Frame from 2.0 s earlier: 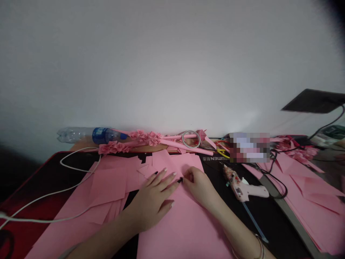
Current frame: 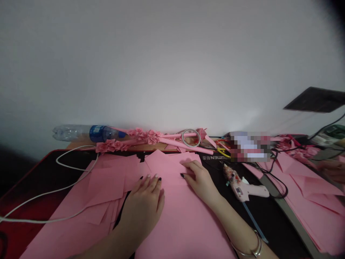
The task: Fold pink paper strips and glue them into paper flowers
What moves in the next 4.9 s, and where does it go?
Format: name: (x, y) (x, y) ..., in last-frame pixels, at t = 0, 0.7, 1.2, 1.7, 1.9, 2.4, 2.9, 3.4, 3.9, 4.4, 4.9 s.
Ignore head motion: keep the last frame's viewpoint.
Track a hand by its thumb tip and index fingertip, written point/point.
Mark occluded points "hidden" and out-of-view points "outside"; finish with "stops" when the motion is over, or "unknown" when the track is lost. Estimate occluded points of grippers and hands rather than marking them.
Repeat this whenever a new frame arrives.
folded pink paper piece: (163, 165) (163, 165) (165, 167) (166, 167) (166, 167) (162, 166) (165, 167) (168, 169) (170, 172) (170, 174) (170, 175)
left hand: (161, 191)/(162, 180) (160, 189)/(164, 178) (156, 177)/(157, 174) (158, 176)/(156, 171) (157, 175)/(156, 174) (157, 190)/(174, 182) (166, 195)/(176, 180) (168, 195)/(176, 182) (171, 193)/(177, 182) (168, 192)/(176, 181) (169, 190)/(181, 176)
right hand: (185, 173)/(181, 166) (186, 173)/(180, 165) (186, 173)/(181, 166) (185, 173)/(181, 167) (185, 173)/(181, 167) (186, 174)/(180, 166) (196, 179)/(182, 166) (196, 186)/(181, 172) (193, 190)/(180, 176) (195, 187)/(185, 173) (199, 190)/(184, 178)

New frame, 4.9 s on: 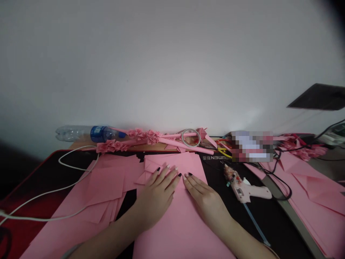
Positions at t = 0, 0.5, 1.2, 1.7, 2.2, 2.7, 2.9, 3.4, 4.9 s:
right hand: (198, 190)/(183, 179) (204, 182)/(194, 177) (211, 189)/(198, 189) (214, 189)/(205, 189) (212, 188)/(208, 193) (212, 188)/(199, 183) (213, 197)/(197, 184) (215, 204)/(196, 185) (214, 191)/(207, 194)

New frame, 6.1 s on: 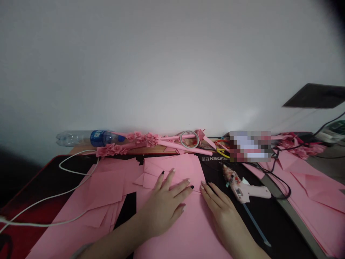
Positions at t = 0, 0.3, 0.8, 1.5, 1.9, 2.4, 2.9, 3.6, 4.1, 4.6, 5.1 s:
left hand: (182, 203)/(195, 189) (181, 202)/(196, 188) (182, 202)/(195, 186) (183, 202)/(193, 184) (180, 203)/(192, 183) (175, 198)/(181, 176) (164, 190)/(161, 166) (159, 182)/(158, 163) (160, 182)/(158, 163) (159, 182)/(158, 162) (156, 180)/(156, 162)
right hand: (220, 206)/(201, 188) (206, 210)/(199, 190) (201, 206)/(194, 188) (193, 204)/(189, 188) (193, 202)/(189, 186) (193, 201)/(190, 185) (194, 203)/(190, 186) (163, 197)/(169, 174) (194, 213)/(195, 188) (207, 200)/(201, 198) (186, 183)/(188, 188)

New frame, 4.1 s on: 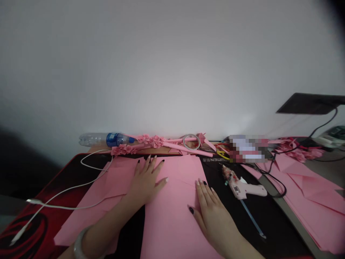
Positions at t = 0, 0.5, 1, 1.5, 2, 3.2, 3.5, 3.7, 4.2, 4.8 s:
folded pink paper piece: (169, 178) (169, 177) (168, 176) (167, 169) (161, 168) (157, 165) (164, 170) (171, 174) (171, 175) (164, 175)
left hand: (165, 178)/(163, 161) (164, 178)/(163, 161) (161, 176)/(161, 160) (158, 165)/(156, 160) (166, 171)/(165, 177) (166, 171)/(168, 172) (170, 185)/(170, 192) (166, 173)/(171, 166) (164, 172)/(166, 175) (166, 183)/(175, 179)
right hand: (195, 206)/(196, 184) (206, 193)/(201, 193) (188, 179)/(189, 184) (190, 176)/(191, 182) (183, 182)/(181, 188) (183, 184)/(173, 178) (191, 178)/(185, 180) (189, 180)/(182, 183) (192, 179)/(188, 180) (195, 183)/(186, 180)

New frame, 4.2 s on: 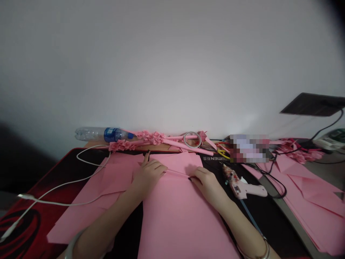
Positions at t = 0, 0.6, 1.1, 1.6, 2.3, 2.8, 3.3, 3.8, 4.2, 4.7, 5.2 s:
folded pink paper piece: (171, 173) (164, 172) (163, 174) (164, 174) (163, 174) (165, 172) (163, 172) stops
pink hot glue gun: (240, 187) (240, 187) (240, 187) (240, 187) (240, 187) (240, 187) (240, 187) (235, 181) (240, 163) (242, 170) (245, 187)
left hand: (164, 169)/(166, 173) (165, 181)/(175, 176) (164, 194)/(176, 179) (171, 191)/(182, 175) (174, 195)/(182, 176) (170, 183)/(180, 175) (167, 175)/(178, 170) stops
right hand: (192, 177)/(188, 179) (196, 181)/(186, 179) (191, 196)/(185, 178) (182, 195)/(183, 173) (197, 175)/(197, 183) (197, 173)/(202, 187) (209, 174)/(207, 176) (244, 188)/(234, 174) (235, 174)/(241, 176) (242, 177)/(239, 164) (260, 195)/(247, 179)

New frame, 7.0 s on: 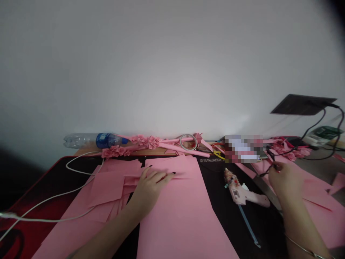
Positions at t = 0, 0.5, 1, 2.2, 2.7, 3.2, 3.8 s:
black power cord: (272, 167) (265, 168) (270, 171) stops
right hand: (271, 166)/(269, 164) (265, 167)/(262, 162) (262, 183)/(258, 177) (219, 146)/(218, 147) (211, 144)/(212, 140) (219, 153)/(211, 147) (208, 158)/(204, 156)

